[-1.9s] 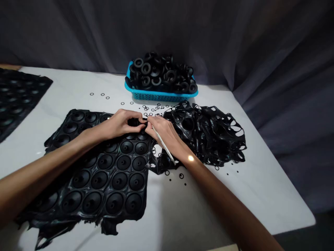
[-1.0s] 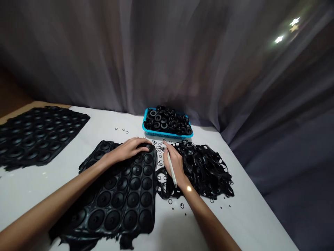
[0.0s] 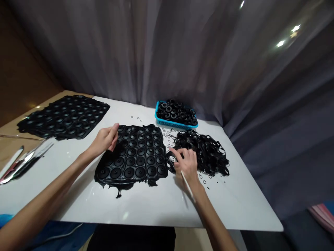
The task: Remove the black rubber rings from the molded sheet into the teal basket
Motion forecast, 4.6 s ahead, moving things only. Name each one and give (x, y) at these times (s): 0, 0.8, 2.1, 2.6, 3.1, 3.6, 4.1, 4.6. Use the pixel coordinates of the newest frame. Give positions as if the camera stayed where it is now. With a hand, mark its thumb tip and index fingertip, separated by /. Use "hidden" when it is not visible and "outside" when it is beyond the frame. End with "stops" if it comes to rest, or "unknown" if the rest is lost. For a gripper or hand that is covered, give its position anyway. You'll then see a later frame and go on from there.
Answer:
black molded rubber sheet: (134, 156) (132, 159) (117, 123) (123, 149) (127, 146) (125, 151) stops
white craft knife: (187, 185) (154, 197) (191, 99) (162, 125) (177, 131) (176, 186) (173, 184) (174, 187)
left hand: (120, 124)/(113, 142) (104, 172)/(111, 165) unknown
right hand: (176, 161)/(170, 150) (162, 181)/(151, 174) (173, 87)/(182, 106) (158, 122)/(159, 127) (170, 124)/(163, 130) (161, 171)/(161, 173) stops

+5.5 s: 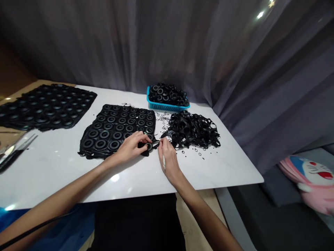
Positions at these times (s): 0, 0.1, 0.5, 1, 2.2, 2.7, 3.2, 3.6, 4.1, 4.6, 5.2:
white craft knife: (164, 160) (165, 160) (165, 156) (147, 157) (162, 68) (167, 156) (162, 158) (161, 157) (161, 159) (153, 161) (154, 159)
left hand: (148, 145)/(151, 144) (146, 145)/(154, 144) (139, 150)/(144, 151) (139, 154)/(148, 131) (143, 151)/(147, 143) (139, 150)/(142, 141) (142, 152)/(139, 141) (142, 152)/(141, 141) (140, 146)/(139, 140) (140, 146)/(140, 139) (137, 146)/(143, 143)
right hand: (161, 144)/(157, 146) (161, 144)/(158, 146) (161, 143)/(160, 142) (145, 146)/(149, 148) (164, 67)/(166, 74) (152, 143)/(152, 147) (147, 147)/(147, 150) (147, 148)/(146, 151) (147, 150)/(146, 151) (144, 150)/(143, 152) (148, 146)/(147, 144)

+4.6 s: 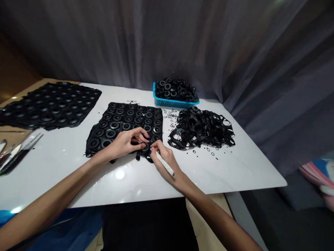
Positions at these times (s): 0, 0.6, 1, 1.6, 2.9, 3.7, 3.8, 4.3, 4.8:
white craft knife: (163, 162) (163, 159) (162, 159) (143, 164) (140, 163) (170, 98) (169, 83) (172, 77) (158, 138)
black rubber ring: (146, 147) (145, 147) (142, 147) (143, 148) (142, 150) (178, 92) hidden hidden hidden
left hand: (148, 145)/(148, 138) (145, 145)/(151, 142) (139, 149)/(146, 147) (140, 136)/(147, 128) (144, 139)/(152, 133) (145, 144)/(150, 136) (141, 142)/(145, 132) (109, 132)/(112, 141) (112, 131)/(114, 134)
right hand: (154, 149)/(152, 152) (156, 145)/(155, 143) (157, 144)/(157, 141) (144, 149)/(144, 151) (143, 151)/(143, 147) (178, 92)/(176, 89) (177, 78)/(175, 73) (177, 73)/(179, 68) (155, 133)/(162, 133)

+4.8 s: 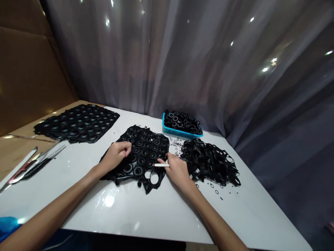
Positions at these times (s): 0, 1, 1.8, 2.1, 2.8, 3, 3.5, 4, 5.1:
white craft knife: (161, 165) (163, 159) (175, 176) (176, 176) (172, 177) (167, 180) (158, 186) (172, 174) (172, 176)
black rubber ring: hidden (151, 168) (150, 167) (150, 167) (149, 167) (148, 166) (147, 162) (149, 166) (148, 166)
left hand: (123, 152)/(124, 156) (133, 145)/(130, 136) (152, 173)/(155, 162) (152, 174)/(156, 163) (152, 168)/(153, 164) (151, 167)/(152, 163) (148, 162)/(152, 160) (148, 165)/(153, 163) (149, 167)/(149, 165)
right hand: (159, 160)/(166, 160) (168, 150)/(169, 154) (161, 166)/(161, 170) (162, 166)/(161, 169) (160, 168)/(158, 166) (159, 168)/(157, 169) (157, 165)/(152, 166) (160, 165)/(160, 158) (160, 167)/(160, 160)

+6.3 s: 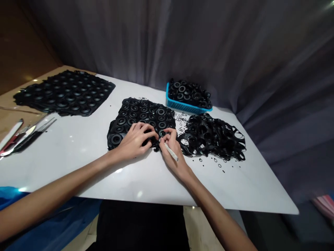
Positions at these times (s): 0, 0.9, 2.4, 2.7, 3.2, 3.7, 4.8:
white craft knife: (170, 151) (165, 161) (150, 153) (155, 165) (156, 163) (155, 169) (190, 95)
black rubber ring: (154, 141) (155, 142) (151, 143) (152, 139) (157, 148) (158, 154) (196, 92)
left hand: (150, 140)/(158, 139) (157, 142)/(153, 145) (147, 133)/(152, 121) (148, 138)/(155, 132) (136, 117)/(149, 114) (132, 113)/(129, 123) (148, 137)/(148, 133)
right hand: (163, 139)/(164, 133) (161, 142)/(161, 140) (150, 143)/(152, 146) (156, 149)/(161, 157) (161, 149)/(153, 139) (153, 153)/(155, 152) (192, 89)/(193, 91)

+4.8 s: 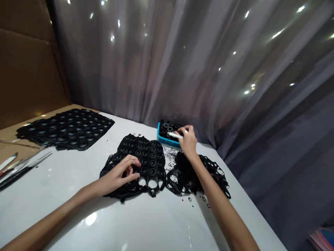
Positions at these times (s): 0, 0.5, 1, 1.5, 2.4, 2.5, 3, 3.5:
white craft knife: (175, 135) (178, 118) (165, 176) (159, 186) (146, 188) (144, 193) (147, 193) (157, 188)
left hand: (139, 173)/(140, 169) (135, 181)/(140, 167) (134, 177)/(140, 167) (133, 177)/(139, 168) (130, 176)/(142, 162) (129, 177)/(143, 161) (129, 176)/(132, 172) (130, 176)/(132, 173)
right hand: (177, 131)/(178, 132) (177, 120)/(179, 121) (151, 163)/(146, 173) (143, 175)/(142, 179) (138, 175)/(137, 171) (138, 176)/(136, 172) (140, 176)/(138, 174) (142, 176)/(145, 173)

